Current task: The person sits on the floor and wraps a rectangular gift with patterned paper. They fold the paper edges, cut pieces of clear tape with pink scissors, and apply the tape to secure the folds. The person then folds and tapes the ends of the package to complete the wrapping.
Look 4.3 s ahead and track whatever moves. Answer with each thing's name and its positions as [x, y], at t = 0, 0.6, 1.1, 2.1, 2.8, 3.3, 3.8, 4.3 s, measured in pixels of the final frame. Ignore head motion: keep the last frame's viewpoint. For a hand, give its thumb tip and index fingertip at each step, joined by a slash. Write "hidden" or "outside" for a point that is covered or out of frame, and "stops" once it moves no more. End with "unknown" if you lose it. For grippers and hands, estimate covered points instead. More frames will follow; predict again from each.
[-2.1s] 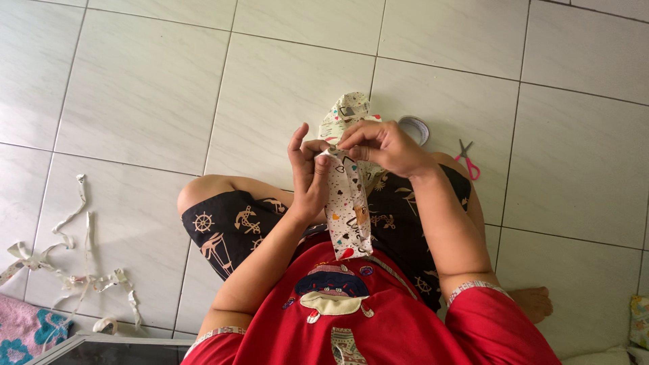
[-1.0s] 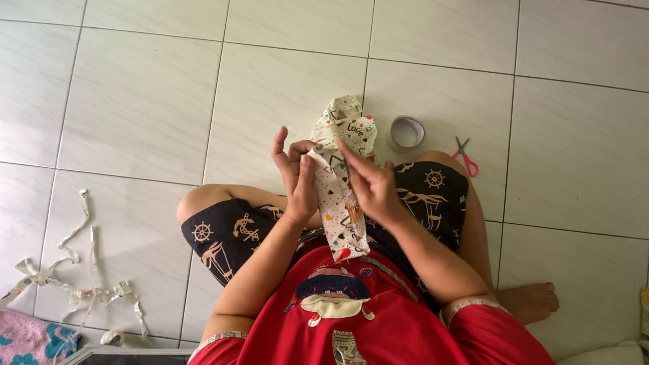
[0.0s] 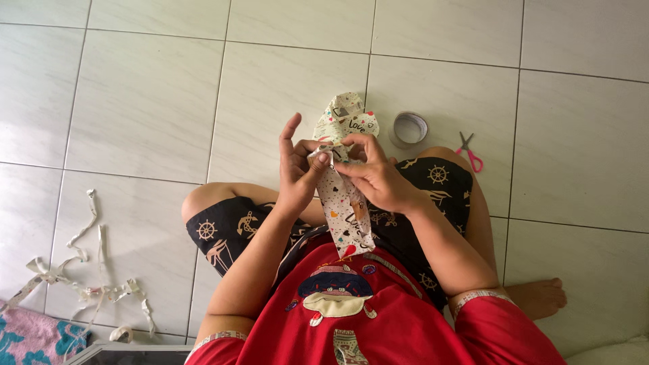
left hand: [326, 154]/[297, 117] [323, 154]/[288, 118] [330, 155]/[275, 119] [325, 164]/[284, 122] [337, 156]/[299, 115] [337, 157]/[312, 121] [321, 161]/[297, 115] [322, 157]/[302, 111]
right hand: [346, 176]/[331, 167] [331, 160]/[331, 145] [329, 151]/[332, 146] [357, 162]/[342, 164] [349, 120]/[340, 99] [323, 124]/[322, 122] [345, 173]/[347, 164] [345, 165]/[348, 161]

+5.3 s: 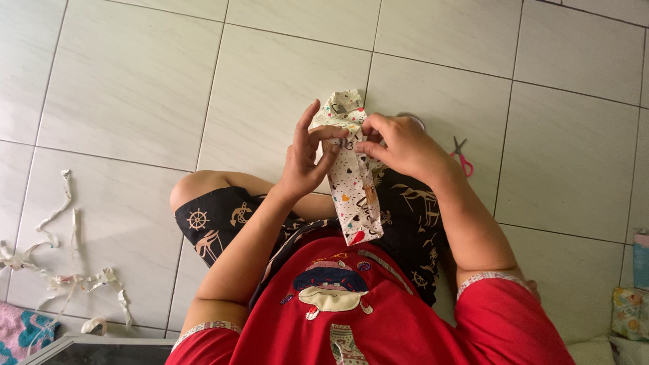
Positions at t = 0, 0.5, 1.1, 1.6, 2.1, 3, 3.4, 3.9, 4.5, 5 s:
gift box in heart-patterned wrapping paper: [350, 170] [350, 169] [321, 170] [320, 144] [330, 123] [346, 122] [344, 137] [347, 133] [344, 139] [343, 141]
left hand: [335, 148]/[314, 103] [321, 143]/[312, 105] [283, 137]/[280, 131] [244, 209]/[248, 160] [303, 141]/[280, 96] [303, 129]/[267, 98] [299, 129]/[267, 101] [307, 147]/[287, 118] [305, 132]/[303, 134] [313, 134]/[304, 134]
right hand: [352, 147]/[366, 134] [357, 139]/[357, 134] [327, 218]/[336, 182] [353, 174]/[338, 170] [366, 143]/[364, 124] [383, 99]/[425, 61] [328, 111]/[289, 43] [310, 91]/[306, 94] [299, 130]/[285, 84] [320, 111]/[321, 75]

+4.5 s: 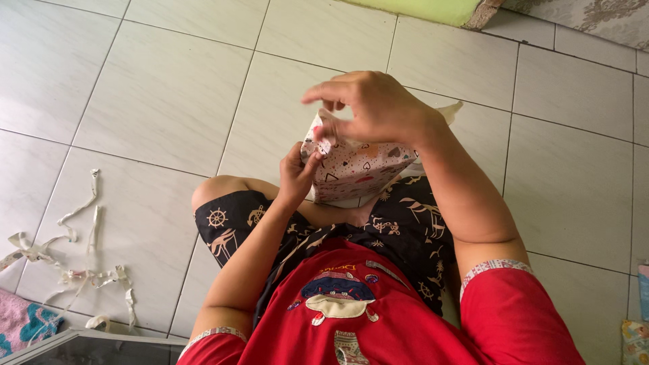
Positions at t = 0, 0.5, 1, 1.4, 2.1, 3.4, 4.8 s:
gift box in heart-patterned wrapping paper: [358, 157] [355, 162] [361, 155] [370, 151] [356, 155] [364, 138] [363, 131]
left hand: [320, 152]/[318, 154] [327, 154]/[318, 154] [318, 150]/[316, 145] [405, 122]/[381, 81] [437, 114]/[429, 106] [319, 131]/[316, 121] [331, 110]/[311, 85]
right hand: [321, 142]/[311, 102] [341, 126]/[344, 94] [409, 133]/[415, 116] [398, 131]/[412, 116] [398, 148]/[401, 138] [416, 141]/[418, 116] [415, 112]/[422, 114]

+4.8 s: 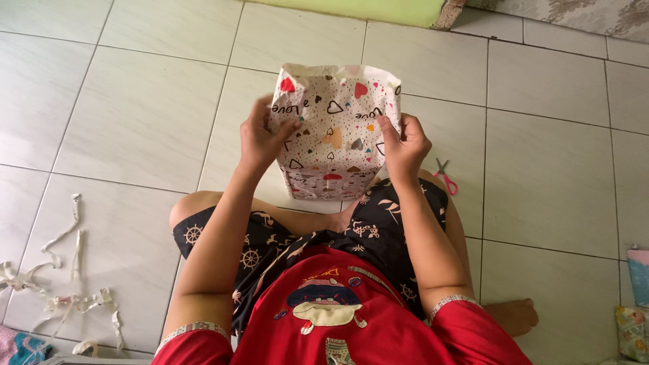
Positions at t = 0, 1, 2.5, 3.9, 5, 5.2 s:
gift box in heart-patterned wrapping paper: [335, 139] [330, 141] [329, 145] [342, 148] stops
left hand: [301, 120]/[280, 97] [360, 76]/[358, 72] [347, 118]/[338, 95] [300, 126]/[304, 126] [312, 150]/[331, 138] [316, 143]/[313, 113]
right hand: [383, 118]/[391, 119] [377, 140]/[379, 132] [360, 135]/[360, 127] [353, 123]/[354, 110] [349, 104]/[349, 104] [358, 110]/[353, 113]

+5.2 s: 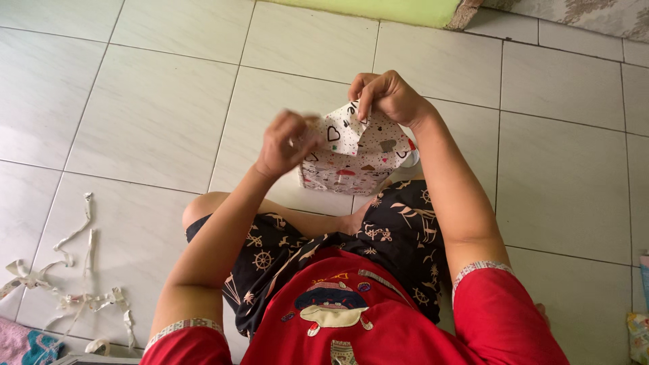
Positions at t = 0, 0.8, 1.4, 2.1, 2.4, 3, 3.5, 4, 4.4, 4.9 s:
left hand: [326, 144]/[325, 115] [333, 132]/[326, 114] [320, 131]/[320, 117] [332, 127]/[324, 115] [329, 125]/[326, 113] [342, 111]/[336, 109] [335, 107]/[343, 97] [344, 110]/[339, 99] [344, 106]/[341, 106] [346, 137]/[330, 113]
right hand: [368, 112]/[364, 115] [352, 95]/[355, 95] [350, 117]/[358, 101] [356, 125]/[359, 101] [371, 132]/[373, 112] [359, 101]/[364, 92] [367, 110]/[358, 112] [356, 119]/[356, 109] [357, 107]/[358, 100] [358, 113]/[361, 107]

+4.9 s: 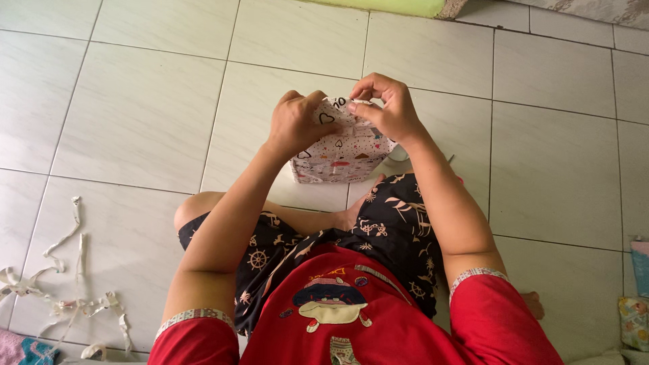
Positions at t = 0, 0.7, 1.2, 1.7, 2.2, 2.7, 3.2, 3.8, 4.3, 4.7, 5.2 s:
gift box in heart-patterned wrapping paper: [341, 144] [345, 149] [343, 152] [340, 152] [339, 151] [338, 154] stops
left hand: [340, 132]/[323, 108] [340, 127]/[342, 109] [338, 132]/[340, 114] [331, 126]/[333, 117] [331, 125]/[331, 117] [323, 125]/[337, 119] [320, 135]/[334, 124] [322, 129]/[321, 117] [326, 142]/[321, 128] [316, 136]/[326, 127] [323, 147]/[329, 130]
right hand: [351, 108]/[353, 101] [356, 110]/[352, 103] [361, 131]/[354, 114] [361, 127]/[360, 119] [356, 134]/[354, 115] [353, 133]/[347, 129] [356, 142]/[348, 131] [356, 138]/[350, 132] [365, 132]/[356, 117] [364, 142]/[353, 130] [349, 136]/[354, 135]

